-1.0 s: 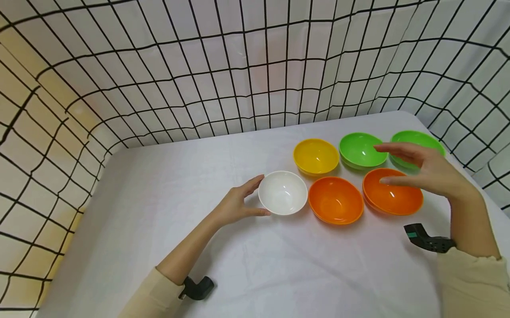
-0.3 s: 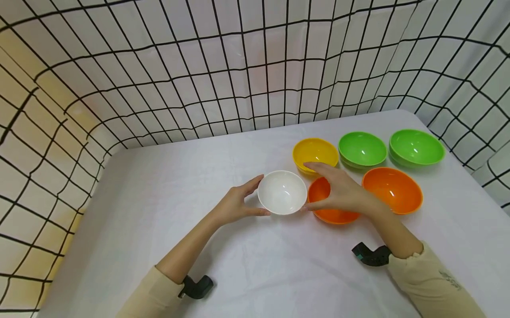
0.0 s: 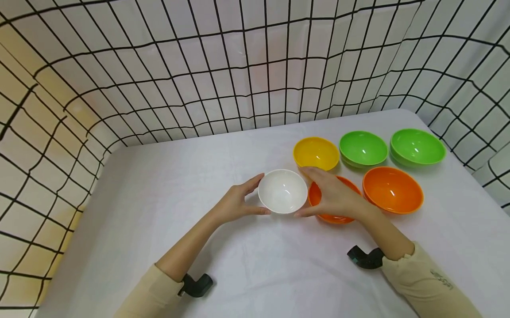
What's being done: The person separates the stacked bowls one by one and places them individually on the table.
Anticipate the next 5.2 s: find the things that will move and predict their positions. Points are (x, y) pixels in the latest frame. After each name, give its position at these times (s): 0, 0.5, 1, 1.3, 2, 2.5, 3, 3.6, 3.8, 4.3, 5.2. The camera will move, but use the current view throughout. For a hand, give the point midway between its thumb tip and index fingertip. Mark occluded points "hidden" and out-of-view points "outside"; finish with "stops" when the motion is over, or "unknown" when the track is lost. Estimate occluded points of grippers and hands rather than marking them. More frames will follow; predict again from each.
white plastic bowl: (283, 192) (283, 191) (282, 191) (281, 192) (281, 191) (281, 192) (281, 190) (295, 180) (304, 176) (343, 167) (398, 158)
right hand: (300, 190) (293, 193) (291, 192) (291, 192) (290, 192) (289, 192) (291, 190) (301, 181) (310, 176) (347, 167) (402, 158)

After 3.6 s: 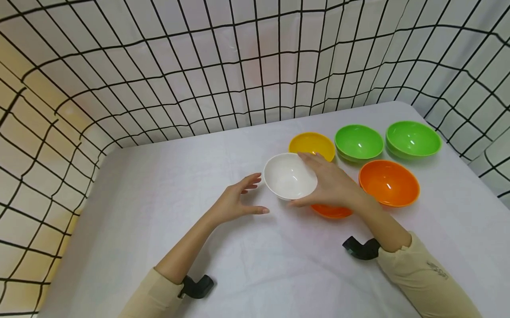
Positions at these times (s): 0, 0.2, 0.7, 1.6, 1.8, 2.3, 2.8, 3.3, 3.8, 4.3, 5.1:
white plastic bowl: (290, 177) (298, 173) (337, 162) (392, 152) (400, 152) (426, 154) (456, 162) (457, 178) (451, 180) stops
right hand: (295, 177) (305, 173) (341, 162) (396, 151) (404, 150) (430, 152) (461, 160) (463, 173) (457, 177) (458, 178) (460, 174)

